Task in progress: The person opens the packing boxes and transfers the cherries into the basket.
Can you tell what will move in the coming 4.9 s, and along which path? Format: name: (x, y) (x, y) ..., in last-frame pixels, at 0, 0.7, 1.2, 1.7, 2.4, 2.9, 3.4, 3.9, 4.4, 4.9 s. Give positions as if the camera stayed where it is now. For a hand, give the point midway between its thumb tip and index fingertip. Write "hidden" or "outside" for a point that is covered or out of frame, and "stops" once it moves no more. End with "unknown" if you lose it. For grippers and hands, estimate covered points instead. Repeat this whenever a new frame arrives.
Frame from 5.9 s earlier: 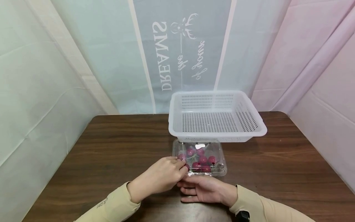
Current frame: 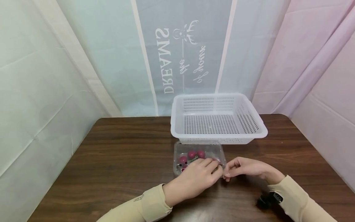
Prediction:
clear plastic clamshell box: (199, 160) (200, 161) (201, 162) (203, 166) (204, 168) (205, 171) (205, 173) (205, 174) (204, 174) (200, 174)
red cherry: (184, 168) hidden hidden (190, 179) (196, 184) (203, 191) (209, 196) (213, 198) (217, 198) (216, 198)
left hand: (221, 172) (205, 167) (205, 161) (203, 153) (201, 147) (198, 145) (190, 144) (180, 143) (172, 147) (163, 152)
right hand: (231, 178) (231, 177) (231, 175) (234, 175) (239, 173) (242, 172) (243, 170) (242, 168) (242, 163) (238, 162)

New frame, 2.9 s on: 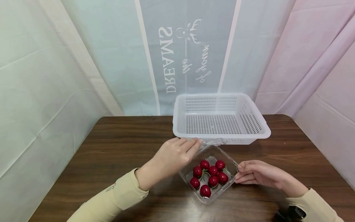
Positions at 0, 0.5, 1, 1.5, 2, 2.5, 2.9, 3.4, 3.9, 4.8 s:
clear plastic clamshell box: (207, 171) (208, 173) (207, 174) (206, 174) (202, 174) (196, 173) (194, 172) (192, 169) (194, 167) (195, 166)
red cherry: (205, 191) (211, 196) (215, 199) (219, 198) (218, 198) (217, 198) (218, 195) (218, 190) (220, 185) (220, 181)
left hand: (201, 145) (193, 143) (183, 143) (174, 147) (166, 152) (156, 159) (151, 164) (149, 166) (151, 165) (155, 169)
right hand: (245, 173) (245, 171) (245, 169) (244, 164) (241, 162) (235, 161) (232, 158) (230, 155) (231, 152) (231, 149)

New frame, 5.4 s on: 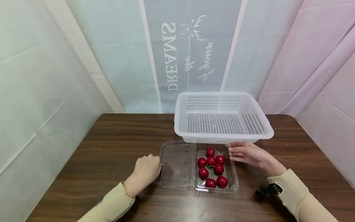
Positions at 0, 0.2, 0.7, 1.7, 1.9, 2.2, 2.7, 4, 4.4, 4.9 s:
left hand: (159, 168) (160, 168) (161, 167) (191, 159) (192, 160) (194, 161) stops
right hand: (233, 149) (233, 149) (233, 149) (237, 149) (237, 150) (234, 150) (224, 157) (223, 180) stops

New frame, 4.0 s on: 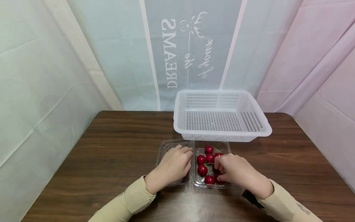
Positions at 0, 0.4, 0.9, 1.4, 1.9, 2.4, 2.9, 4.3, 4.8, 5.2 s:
red cherry: (220, 179) (220, 179) (221, 178) (221, 177) (219, 175) (219, 172) (219, 167) (216, 141) (214, 129) (210, 123)
right hand: (222, 177) (222, 176) (223, 177) (224, 178) (222, 177) (219, 176) (218, 170) (216, 144) (214, 132) (210, 126)

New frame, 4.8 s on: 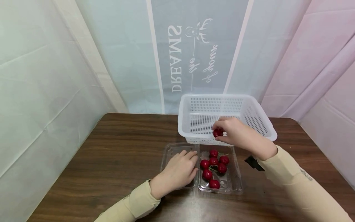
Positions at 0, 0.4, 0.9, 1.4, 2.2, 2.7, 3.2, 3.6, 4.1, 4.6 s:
red cherry: (218, 133) (214, 126) (208, 117) (203, 114) (196, 113) (192, 115) (191, 118) (190, 121) (189, 122) (189, 123)
right hand: (218, 136) (214, 130) (208, 120) (204, 116) (198, 115) (195, 118) (194, 120) (193, 122) stops

